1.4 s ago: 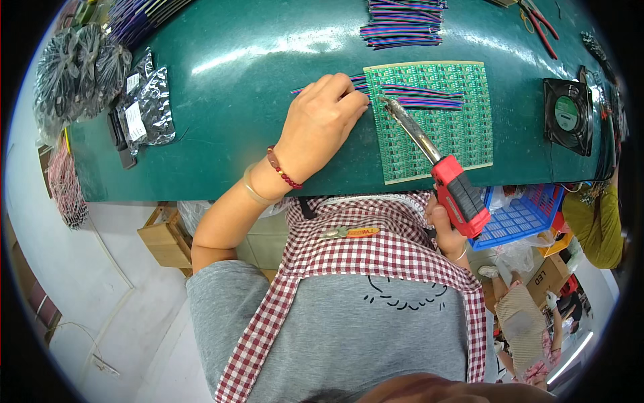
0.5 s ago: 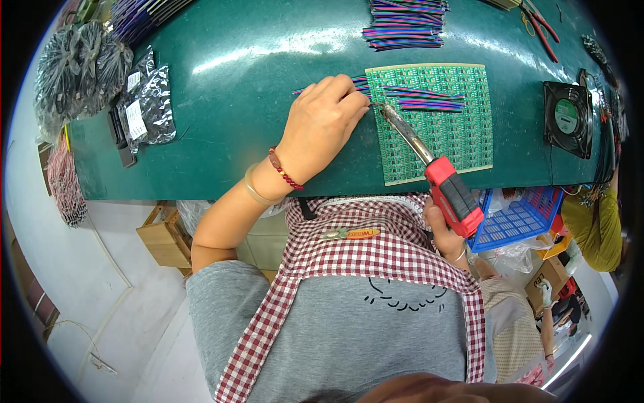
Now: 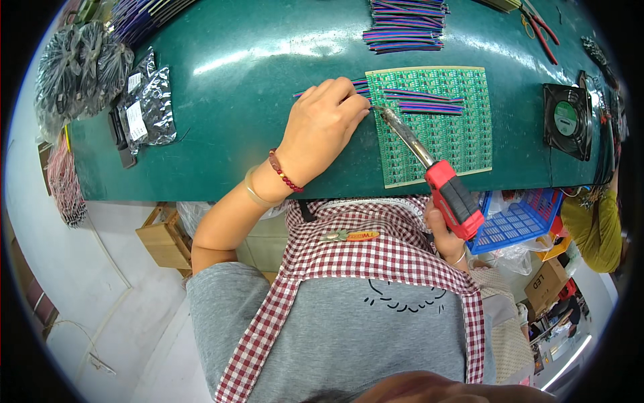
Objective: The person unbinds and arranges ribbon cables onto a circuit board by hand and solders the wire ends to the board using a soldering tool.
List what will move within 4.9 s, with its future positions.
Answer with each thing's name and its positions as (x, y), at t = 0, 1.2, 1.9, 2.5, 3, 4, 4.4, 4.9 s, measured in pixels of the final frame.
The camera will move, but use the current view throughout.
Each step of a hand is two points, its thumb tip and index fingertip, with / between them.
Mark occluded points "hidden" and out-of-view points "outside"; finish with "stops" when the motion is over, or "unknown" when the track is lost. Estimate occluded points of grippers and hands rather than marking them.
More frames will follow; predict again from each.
red soldering gun: (444, 184) (456, 189) (498, 189) (502, 189) (508, 196) (491, 192) (465, 200) (466, 229)
multicolored ribbon cable: hidden hidden hidden hidden (410, 93) (384, 148) (408, 196) (386, 224)
left hand: (364, 115)/(361, 109) (362, 114)/(362, 110) (411, 88)/(407, 83) (406, 66)/(402, 60) (407, 100)/(406, 96) (383, 150)/(382, 148) (414, 200)/(406, 196) (368, 230)/(355, 230)
right hand: (423, 213)/(426, 200) (429, 212)/(431, 200) (473, 205)/(473, 196) (483, 211)/(481, 195) (489, 215)/(481, 205) (460, 219)/(472, 193) (432, 228)/(459, 200) (425, 249)/(437, 234)

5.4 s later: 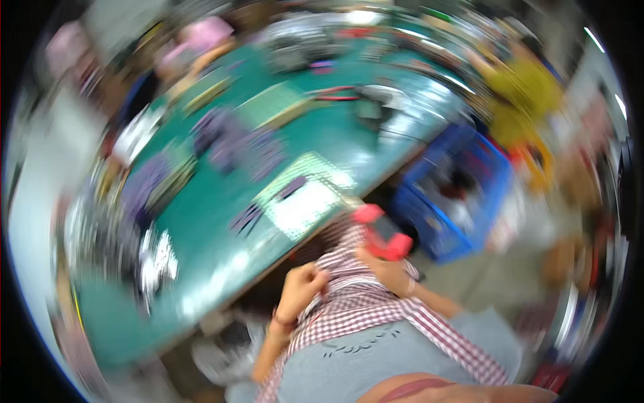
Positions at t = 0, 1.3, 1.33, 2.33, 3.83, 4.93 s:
red soldering gun: (374, 224) (347, 193) (344, 193) (326, 200) (357, 230) (359, 232)
multicolored ribbon cable: hidden (313, 228) (311, 228) (247, 229) stops
left hand: (328, 271)/(323, 282) (325, 241)/(317, 235) (323, 240)/(315, 235) (262, 232)/(261, 226) (266, 234)/(265, 227) (269, 233)/(267, 227)
right hand: (355, 253)/(356, 244) (332, 228)/(333, 214) (330, 227)/(331, 214) (324, 226)/(327, 233) (356, 257)/(353, 250) (361, 259)/(357, 252)

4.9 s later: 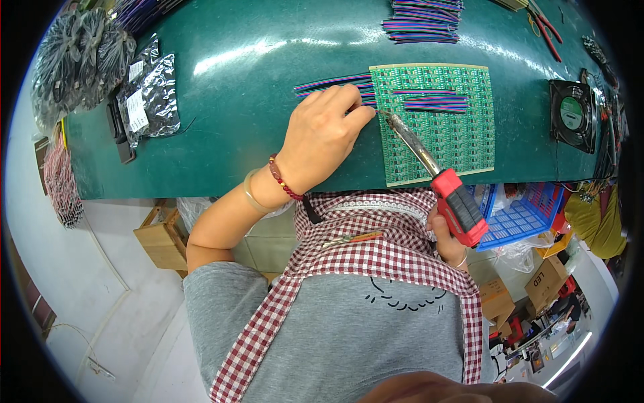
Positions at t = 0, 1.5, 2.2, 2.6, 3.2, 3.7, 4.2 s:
red soldering gun: (450, 191) (517, 196) (521, 207) (469, 193) (451, 196) stops
multicolored ribbon cable: hidden hidden (433, 82) (347, 116) stops
left hand: (363, 119)/(369, 113) (418, 97)/(416, 91) (435, 78)/(430, 72) (368, 127)/(368, 119) stops
right hand: (427, 220)/(430, 206) (499, 216)/(495, 185) (499, 227)/(498, 192) (445, 217)/(440, 213) (428, 222)/(430, 212) (428, 225)/(430, 215) (427, 227)/(430, 218)

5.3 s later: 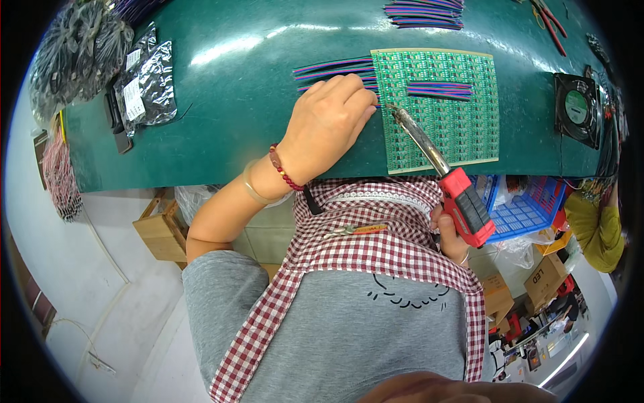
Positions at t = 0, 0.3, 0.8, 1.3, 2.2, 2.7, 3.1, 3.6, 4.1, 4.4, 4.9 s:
red soldering gun: (458, 191) (455, 191) (460, 192) (462, 193) (540, 196) (538, 199) (519, 197) (458, 188) (453, 190) (458, 195) (459, 197)
multicolored ribbon cable: hidden hidden hidden hidden hidden (438, 77) (408, 54) (345, 110) stops
right hand: (435, 216)/(438, 200) (430, 215)/(433, 208) (436, 216)/(435, 208) (436, 217)/(435, 208) (525, 220)/(519, 183) (523, 221)/(516, 184) (499, 225)/(497, 182) (433, 217)/(433, 207) (429, 215)/(432, 203) (434, 221)/(434, 209) (436, 223)/(435, 212)

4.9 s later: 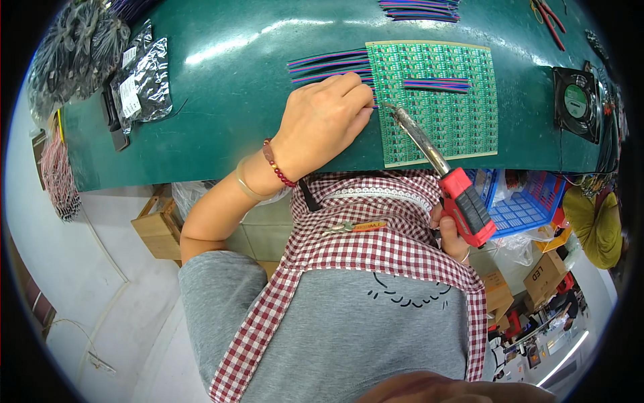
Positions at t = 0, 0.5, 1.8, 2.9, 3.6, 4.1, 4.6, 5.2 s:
red soldering gun: (458, 191) (457, 190) (453, 190) (514, 195) (533, 201) (474, 190) (457, 189) (457, 188)
multicolored ribbon cable: (341, 104) (341, 103) (340, 105) hidden hidden hidden (316, 98) (316, 98)
multicolored ribbon cable: hidden hidden hidden hidden (419, 70) (337, 107) (340, 109) (345, 111)
left hand: (364, 108)/(363, 105) (364, 107)/(363, 104) (364, 107)/(361, 103) (383, 80)/(382, 75) (427, 68)/(415, 61) (359, 116)/(363, 113) (355, 123)/(365, 114) (358, 123)/(364, 116)
right hand: (434, 218)/(433, 207) (431, 217)/(432, 208) (430, 216)/(431, 211) (500, 222)/(493, 181) (518, 222)/(513, 185) (463, 223)/(449, 198) (437, 220)/(438, 193) (433, 217)/(431, 208)

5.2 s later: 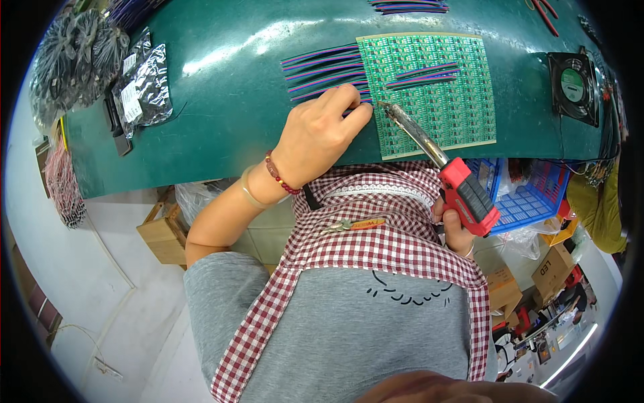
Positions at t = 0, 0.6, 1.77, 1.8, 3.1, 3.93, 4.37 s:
red soldering gun: (459, 181) (459, 184) (456, 188) (454, 188) (471, 187) (568, 267) (590, 295)
multicolored ribbon cable: (343, 109) (344, 108) (344, 108) (344, 108) (344, 108) (315, 100) (315, 100)
left hand: (355, 119)/(361, 111) (356, 119)/(361, 113) (356, 118)/(360, 115) (356, 118)/(359, 115) (356, 120)/(361, 113) (421, 55)/(415, 47) (416, 44)/(419, 39)
right hand: (436, 211)/(434, 203) (436, 212)/(437, 199) (435, 215)/(435, 205) (433, 215)/(434, 206) (449, 217)/(448, 192) unknown

